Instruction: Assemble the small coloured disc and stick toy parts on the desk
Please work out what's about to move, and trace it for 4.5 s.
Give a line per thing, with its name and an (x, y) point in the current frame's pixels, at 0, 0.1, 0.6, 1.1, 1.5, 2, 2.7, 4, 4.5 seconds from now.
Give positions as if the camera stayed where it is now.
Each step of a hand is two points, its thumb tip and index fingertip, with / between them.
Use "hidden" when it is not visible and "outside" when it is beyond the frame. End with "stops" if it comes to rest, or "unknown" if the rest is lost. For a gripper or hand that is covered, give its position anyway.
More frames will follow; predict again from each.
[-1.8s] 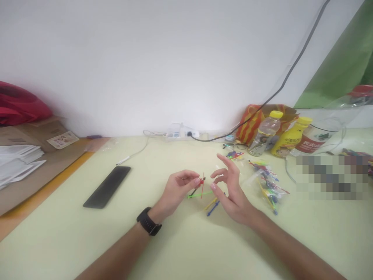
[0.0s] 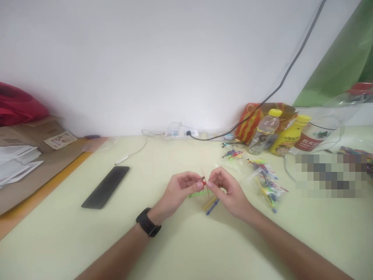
red disc-and-stick spinner: (204, 181) (204, 183) (203, 182) (204, 182) (203, 182) (203, 182) (205, 182) (226, 170) (226, 173)
left hand: (204, 186)/(202, 183) (204, 186)/(203, 183) (204, 184)/(202, 182) (204, 185)/(202, 182) (204, 185)/(202, 182) (204, 185)/(202, 182) (204, 185)/(202, 183) (189, 175)/(189, 174) (189, 172)/(188, 172)
right hand: (208, 183)/(211, 183) (208, 183)/(211, 185) (217, 173)/(219, 163) (210, 178)/(212, 174) (209, 180)/(212, 175) (208, 180)/(212, 175) (209, 182)/(212, 175) (231, 174)/(230, 177) (226, 174)/(228, 177)

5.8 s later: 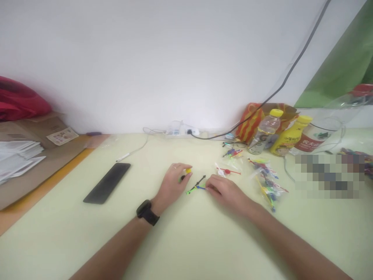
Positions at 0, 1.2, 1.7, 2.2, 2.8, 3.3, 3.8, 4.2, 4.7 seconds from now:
yellow disc: (188, 170) (201, 187) (204, 189) (204, 186) (202, 182) stops
yellow stick: hidden (203, 176) (205, 178) (205, 177) (200, 184) (200, 185) (203, 187) (204, 185) (204, 182)
blue stick: (203, 188) (213, 187) stops
left hand: (190, 173)/(193, 170) (206, 191)/(208, 187) (212, 194)/(210, 189) (211, 194)/(211, 186) (210, 187)/(212, 180) (207, 186)/(210, 182) (204, 183)/(209, 182) (204, 183)/(204, 180) (203, 184)/(201, 181)
right hand: (210, 188)/(209, 192) (212, 180)/(212, 181) (215, 181)/(215, 185) (211, 176)/(210, 179) (208, 186)/(206, 184) (210, 188)/(208, 189) (211, 181)/(210, 179) (215, 175)/(214, 173) (219, 170)/(217, 176)

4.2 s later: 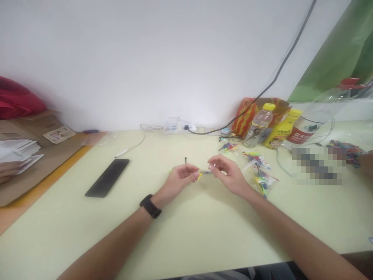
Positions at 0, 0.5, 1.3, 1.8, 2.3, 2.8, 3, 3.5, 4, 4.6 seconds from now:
right hand: (210, 167)/(209, 165) (213, 161)/(212, 168) (208, 169)/(209, 161) (204, 172)/(207, 170) (208, 167)/(209, 162) (211, 163)/(209, 162) (204, 171)/(206, 165) (208, 166)/(214, 151) (208, 167)/(208, 164) (208, 171)/(212, 153)

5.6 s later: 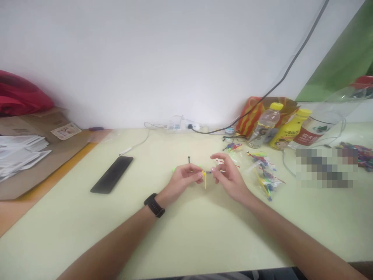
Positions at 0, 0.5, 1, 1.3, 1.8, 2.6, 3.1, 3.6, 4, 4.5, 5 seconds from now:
yellow disc: (204, 174) (203, 174) (206, 175) (207, 175) (234, 156) hidden hidden hidden hidden hidden hidden
yellow stick: (205, 178) (205, 177) (207, 178) (208, 180) (233, 158) hidden hidden hidden hidden hidden hidden
blue disc: hidden hidden hidden hidden hidden (178, 177) (178, 177) (179, 180) (179, 184) (192, 188) (192, 187)
left hand: (203, 174)/(203, 174) (203, 174)/(203, 173) (205, 176)/(204, 174) (206, 178)/(203, 174) (200, 176)/(204, 171) (175, 162)/(182, 159) (173, 170)/(184, 165) (174, 175)/(181, 175) (177, 178)/(182, 179) (191, 186)/(192, 183) (187, 182)/(194, 177)
right hand: (212, 169)/(212, 159) (212, 170)/(211, 157) (209, 173)/(208, 167) (206, 175)/(205, 175) (233, 158)/(232, 154) (214, 180)/(211, 183) (216, 178)/(212, 183) (217, 176)/(212, 178) (220, 178)/(210, 180) (216, 174)/(209, 174) (219, 168)/(214, 169)

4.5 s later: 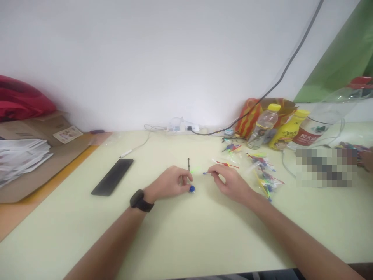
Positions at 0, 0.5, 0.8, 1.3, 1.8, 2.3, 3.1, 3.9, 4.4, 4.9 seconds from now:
blue stick: (210, 173) (212, 169) (210, 171) (207, 177) stops
blue disc: (192, 189) (192, 189) (196, 186) (201, 180) (201, 178) (201, 179) (204, 177) stops
left hand: (191, 187)/(192, 184) (187, 183)/(194, 178) (196, 190)/(196, 187) (206, 186)/(201, 178) (206, 182)/(205, 178) (206, 183)/(203, 182) (203, 179)/(203, 175) stops
right hand: (216, 175)/(208, 175) (218, 168)/(213, 170) (215, 168)/(213, 168) (205, 177)/(207, 174) (206, 177)/(205, 177) (209, 180)/(205, 180) (213, 174)/(215, 153) (208, 174)/(210, 171) (212, 171)/(212, 168) (212, 170)/(211, 174)

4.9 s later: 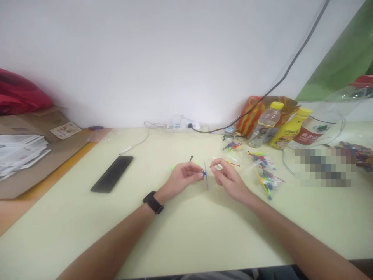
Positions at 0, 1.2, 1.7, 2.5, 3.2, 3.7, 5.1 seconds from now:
blue stick: (206, 174) (206, 174) (207, 175) (211, 174) (222, 166) (222, 167) (218, 167)
blue disc: (204, 173) (204, 173) (205, 176) (208, 173) (224, 169) (223, 169) (220, 170)
left hand: (204, 176)/(203, 173) (204, 176)/(202, 172) (205, 178)/(203, 174) (207, 179)/(204, 173) (188, 168)/(188, 162) (189, 166)/(187, 161) (191, 168)/(193, 169)
right hand: (213, 168)/(212, 172) (213, 165)/(212, 168) (206, 172)/(208, 169) (209, 171)/(210, 168) (228, 172)/(220, 164) (229, 170)/(221, 164) (217, 171)/(213, 165)

